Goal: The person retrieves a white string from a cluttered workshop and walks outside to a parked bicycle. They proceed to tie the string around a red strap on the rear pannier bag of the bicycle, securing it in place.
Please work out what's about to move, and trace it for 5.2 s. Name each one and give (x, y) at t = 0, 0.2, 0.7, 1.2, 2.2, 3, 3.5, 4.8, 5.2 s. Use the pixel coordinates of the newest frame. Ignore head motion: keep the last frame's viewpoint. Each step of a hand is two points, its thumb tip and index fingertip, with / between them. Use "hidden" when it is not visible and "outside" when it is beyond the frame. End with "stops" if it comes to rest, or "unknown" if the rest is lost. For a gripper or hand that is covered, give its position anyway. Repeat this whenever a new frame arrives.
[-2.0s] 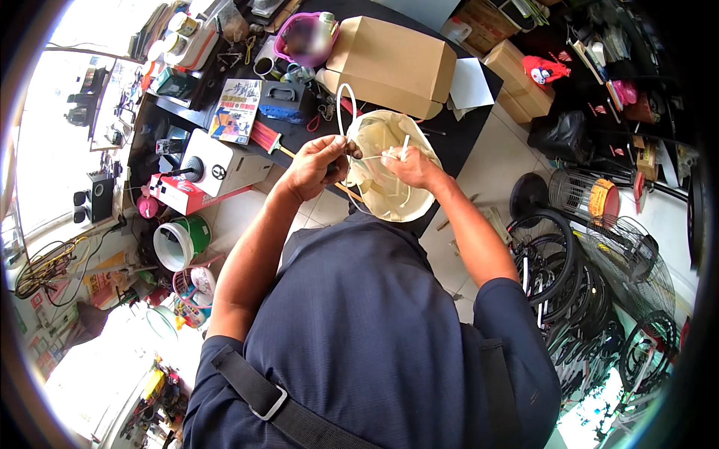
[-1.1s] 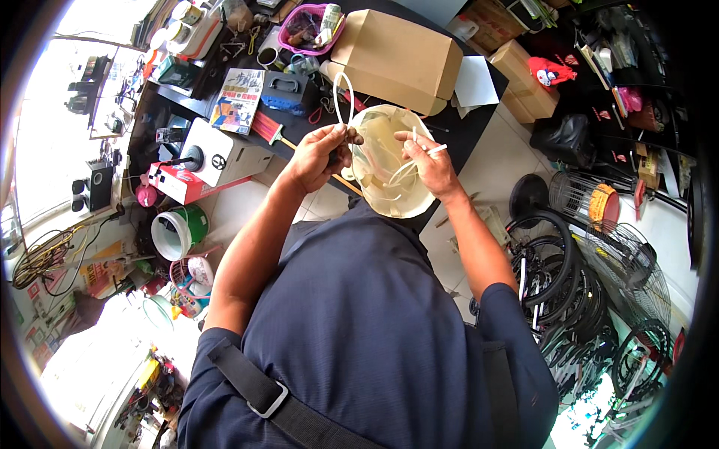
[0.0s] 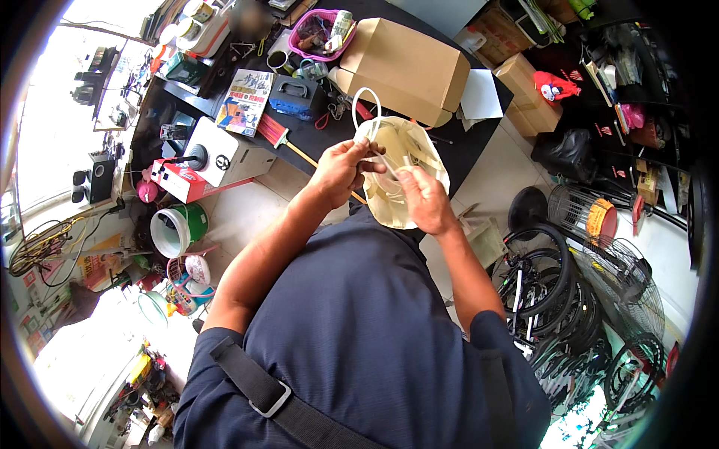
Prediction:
white zip tie: (365, 90) (394, 125) (292, 164) (172, 290) (185, 403) (185, 423) (170, 417) hidden hidden
white zip tie: (390, 168) (428, 170) (342, 173) (172, 274) (177, 395) (183, 420) (169, 416) hidden hidden
left hand: (365, 139)/(378, 149) (380, 161)/(384, 176) (301, 171)/(320, 162) (151, 282)/(156, 266) (182, 402)/(181, 398) (183, 422)/(183, 421) (166, 415)/(167, 415) (103, 359)/(106, 359) (89, 339)/(91, 339)
right hand: (405, 174)/(400, 173) (454, 179)/(444, 185) (341, 175)/(335, 176) (173, 285)/(172, 279) (175, 395)/(177, 395) (179, 417)/(180, 417) (163, 413)/(164, 413) (101, 359)/(103, 358) (90, 337)/(91, 338)

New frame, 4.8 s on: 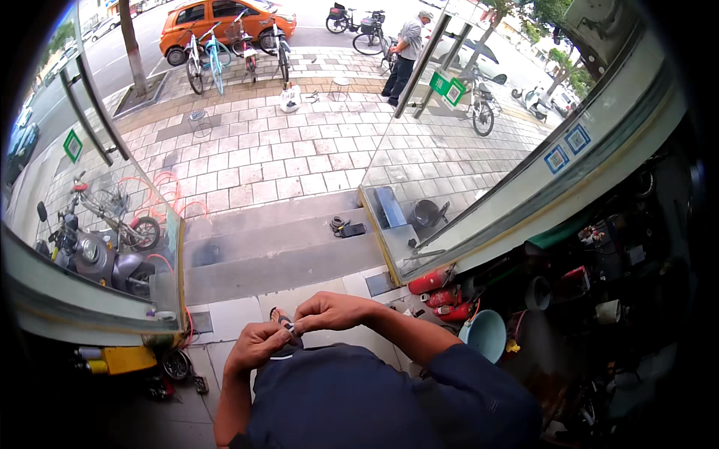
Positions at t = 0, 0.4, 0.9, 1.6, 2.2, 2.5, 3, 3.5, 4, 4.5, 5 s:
white zip tie: hidden hidden hidden (288, 105) (303, 98) (327, 86) (352, 76) (364, 56) (381, 49) (370, 34) (366, 25)
white zip tie: hidden hidden hidden (317, 100) (334, 98) (332, 90) (347, 81) (366, 60) (382, 53) (375, 34) (370, 26)
left hand: (287, 334)/(292, 344) (298, 220)/(295, 231) (290, 146)/(287, 154) (271, 99)/(270, 105) (291, 93)/(289, 98) (325, 88)/(323, 93) (347, 70)/(347, 74) (356, 54)/(357, 57) (373, 46)/(373, 49) (364, 36)/(365, 38) (360, 26)/(360, 28)
right hand: (298, 327)/(303, 335) (308, 224)/(307, 233) (300, 149)/(298, 156) (327, 98)/(328, 102) (347, 98)/(349, 100) (340, 97)/(342, 97) (357, 80)/(358, 80) (373, 57)/(372, 57) (388, 50)/(389, 49) (375, 32)/(374, 33) (373, 24)/(372, 25)

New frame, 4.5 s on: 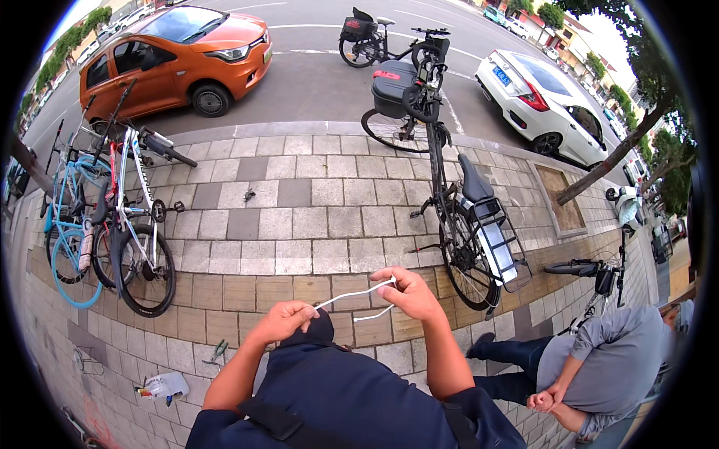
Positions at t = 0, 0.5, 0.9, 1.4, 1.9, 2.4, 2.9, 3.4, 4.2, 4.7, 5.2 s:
white zip tie: (351, 294) (370, 147) (388, 89) (392, 75) (394, 82) (411, 83) (405, 86) (399, 84) (401, 78) (400, 75) (393, 70)
white zip tie: (377, 314) (382, 164) (385, 107) (383, 88) (376, 87) (391, 91) (382, 90) (384, 85) (389, 77) (373, 71) (402, 76)
red latch strap: (385, 75) (385, 75) (385, 75) (385, 75) (385, 77) (386, 71) (387, 70) (392, 68) (390, 79) (391, 72) (400, 71)
small black lock piece: hidden hidden (339, 94) (369, 77) hidden hidden hidden hidden hidden hidden (375, 66)
left hand: (312, 311)/(317, 318) (338, 150)/(339, 161) (347, 85)/(350, 90) (367, 80)/(368, 84) (373, 75)/(375, 79) (376, 71)/(376, 75) (377, 70)/(378, 74) (381, 71)/(395, 72) (393, 79)/(394, 83) (393, 75)/(392, 81) (393, 53)/(393, 76)
right hand: (379, 289)/(376, 283) (403, 141)/(399, 144) (415, 93)/(411, 95) (411, 81)/(407, 83) (405, 84)/(402, 85) (418, 91)/(416, 92) (412, 91)/(410, 94) (401, 85)/(399, 87) (382, 74)/(379, 75) (381, 71)/(379, 72) (391, 72)/(390, 74)

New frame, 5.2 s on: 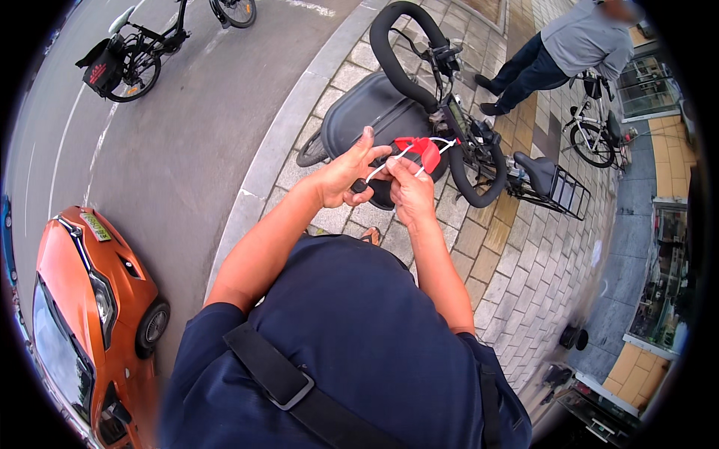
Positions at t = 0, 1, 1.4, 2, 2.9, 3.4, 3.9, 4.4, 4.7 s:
white zip tie: (433, 159) (432, 161) (433, 163) (432, 161) (435, 162) (437, 157) (431, 171) (445, 188) (432, 186)
red latch strap: (420, 153) (413, 162) (414, 165) (412, 165) (416, 165) (436, 153) stops
small black lock piece: (358, 186) (362, 193) (365, 194) (362, 193) (363, 195) (383, 182) hidden hidden hidden
left hand: (365, 125)/(389, 154) (378, 135)/(395, 162) (382, 137)/(395, 164) (380, 136)/(391, 163) (386, 140)/(398, 169) (373, 176)/(392, 167) (403, 185)/(405, 180) (412, 195)/(416, 191) (416, 193)/(422, 189)
right hand: (393, 161)/(389, 162) (391, 165)/(389, 167) (391, 167)/(392, 168) (390, 167)/(389, 167) (394, 165)/(390, 167) (402, 163)/(398, 169) (407, 174)/(401, 180) (443, 216)/(430, 214) (424, 214)/(416, 209)

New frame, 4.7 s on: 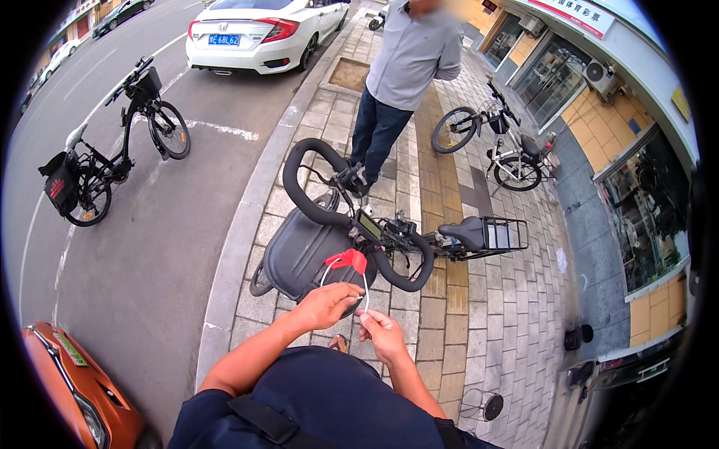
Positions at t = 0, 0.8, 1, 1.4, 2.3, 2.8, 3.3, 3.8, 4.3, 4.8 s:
white zip tie: (366, 290) (371, 277) (370, 276) (368, 276) (367, 277) (367, 276) (367, 274) (367, 272) (371, 271) (377, 273)
left hand: (352, 301)/(356, 296) (344, 307)/(349, 308) (345, 308)/(350, 308) (348, 308)/(353, 308) (350, 312)/(355, 312) (350, 311)/(354, 311) (347, 306)/(352, 307) (345, 306)/(350, 308) stops
right hand: (366, 314)/(359, 313) (363, 301)/(356, 303) (364, 301)/(356, 305) (366, 300)/(359, 305) (366, 304)/(360, 309) (367, 303)/(360, 307) (366, 298)/(358, 302) (362, 295)/(356, 299) stops

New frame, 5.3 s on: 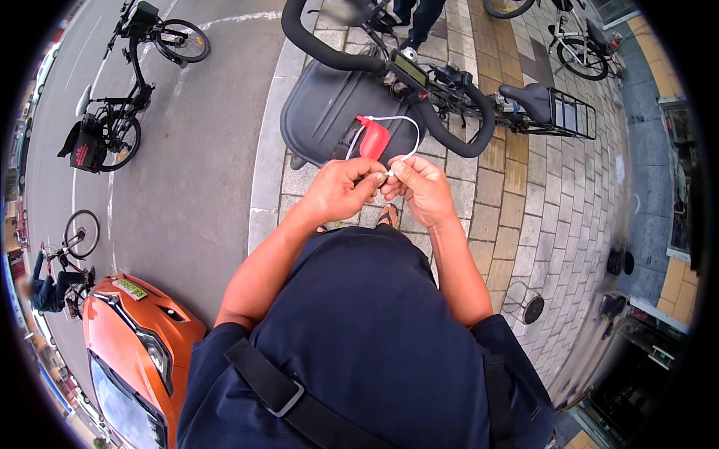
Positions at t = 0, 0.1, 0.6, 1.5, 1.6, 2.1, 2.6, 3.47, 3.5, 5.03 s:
white zip tie: (354, 141) (354, 141) (353, 146) (345, 149) (344, 150) (337, 195) (330, 185) (371, 159) (373, 158) (363, 177)
white zip tie: (416, 129) (415, 128) (419, 128) (402, 139) (397, 141) (376, 158) (342, 194) (387, 153) stops
red latch strap: (373, 138) (373, 138) (373, 138) (373, 138) (373, 138) (373, 138) (373, 138) (373, 138) (373, 138) (338, 177)
left hand: (379, 177)/(382, 177) (379, 178)/(382, 178) (379, 179)/(379, 176) (369, 199)/(370, 193) (362, 203)/(364, 197) (322, 197)/(318, 178) (329, 197)/(331, 204) (385, 221)/(382, 223) (388, 221)/(383, 222) (361, 153)/(356, 160)
right hand: (400, 163)/(390, 165) (399, 164)/(390, 167) (405, 162)/(395, 163) (408, 161)/(400, 166) (403, 160)/(398, 167) (366, 185)/(366, 192) (353, 183)/(352, 186) (388, 183)/(386, 166) (396, 184)/(395, 166) (368, 191)/(367, 194)

